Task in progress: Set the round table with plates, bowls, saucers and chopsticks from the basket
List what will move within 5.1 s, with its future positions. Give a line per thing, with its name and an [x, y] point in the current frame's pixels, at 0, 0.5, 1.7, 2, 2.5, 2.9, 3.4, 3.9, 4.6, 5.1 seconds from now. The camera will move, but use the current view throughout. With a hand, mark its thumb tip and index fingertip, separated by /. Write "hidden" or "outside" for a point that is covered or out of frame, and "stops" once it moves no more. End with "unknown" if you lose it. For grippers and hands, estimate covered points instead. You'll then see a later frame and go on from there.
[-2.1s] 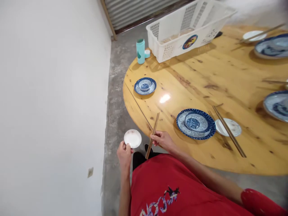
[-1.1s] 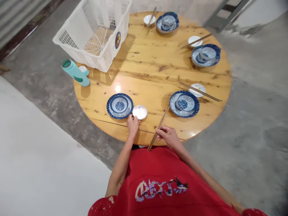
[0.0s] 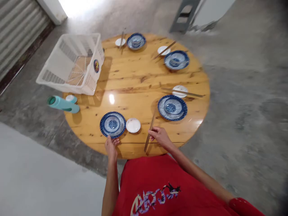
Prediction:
pair of wooden chopsticks: [150, 130] [147, 132] [143, 136] [144, 133] [139, 131] [141, 122] [142, 120] [142, 122] stops
left hand: [110, 133]/[114, 136] [109, 133]/[111, 137] [107, 133]/[110, 136] [107, 133]/[110, 137] [108, 134]/[111, 136] [110, 137]/[114, 141] [132, 133]/[133, 130] [132, 134]/[134, 132] stops
right hand: [149, 131]/[151, 134] [142, 135]/[146, 137] [139, 136]/[143, 140] [140, 135]/[143, 138] [135, 134]/[139, 136] [139, 124]/[140, 127] [141, 122]/[141, 123] [142, 125]/[141, 126] stops

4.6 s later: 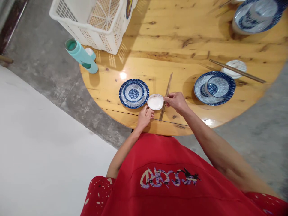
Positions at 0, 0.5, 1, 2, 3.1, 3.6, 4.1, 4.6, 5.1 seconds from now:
pair of wooden chopsticks: [166, 97] [166, 97] [167, 95] [155, 105] stops
left hand: [151, 108]/[152, 107] [152, 109]/[153, 107] [150, 111]/[152, 112] [154, 116]/[153, 120] [154, 115]/[154, 119] [154, 116]/[154, 119] [153, 115]/[154, 119] [152, 115]/[153, 119] [155, 115]/[151, 118]
right hand: [164, 100]/[165, 101] [165, 100]/[165, 102] [162, 98]/[164, 100] [155, 107]/[154, 106] [170, 107]/[171, 104] [171, 108]/[171, 105] [172, 109]/[172, 106] [170, 108]/[172, 106] [169, 107]/[170, 105]

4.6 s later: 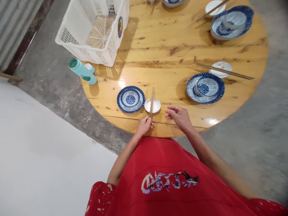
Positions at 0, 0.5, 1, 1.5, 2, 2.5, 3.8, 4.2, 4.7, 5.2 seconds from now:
left hand: [151, 118]/[152, 122] [153, 118]/[150, 122] [153, 118]/[150, 120] [151, 117]/[150, 120] [150, 115]/[152, 121] [151, 116]/[153, 121] [151, 115]/[152, 120] [146, 115]/[148, 121] [136, 122]/[137, 126] unknown
right hand: [166, 111]/[167, 108] [164, 110]/[166, 108] [158, 106]/[154, 102] [154, 106]/[151, 106] [153, 106]/[150, 105] [154, 106]/[150, 105] [154, 106]/[149, 104] [163, 104]/[159, 98] [170, 118]/[165, 114] [173, 125]/[164, 125]

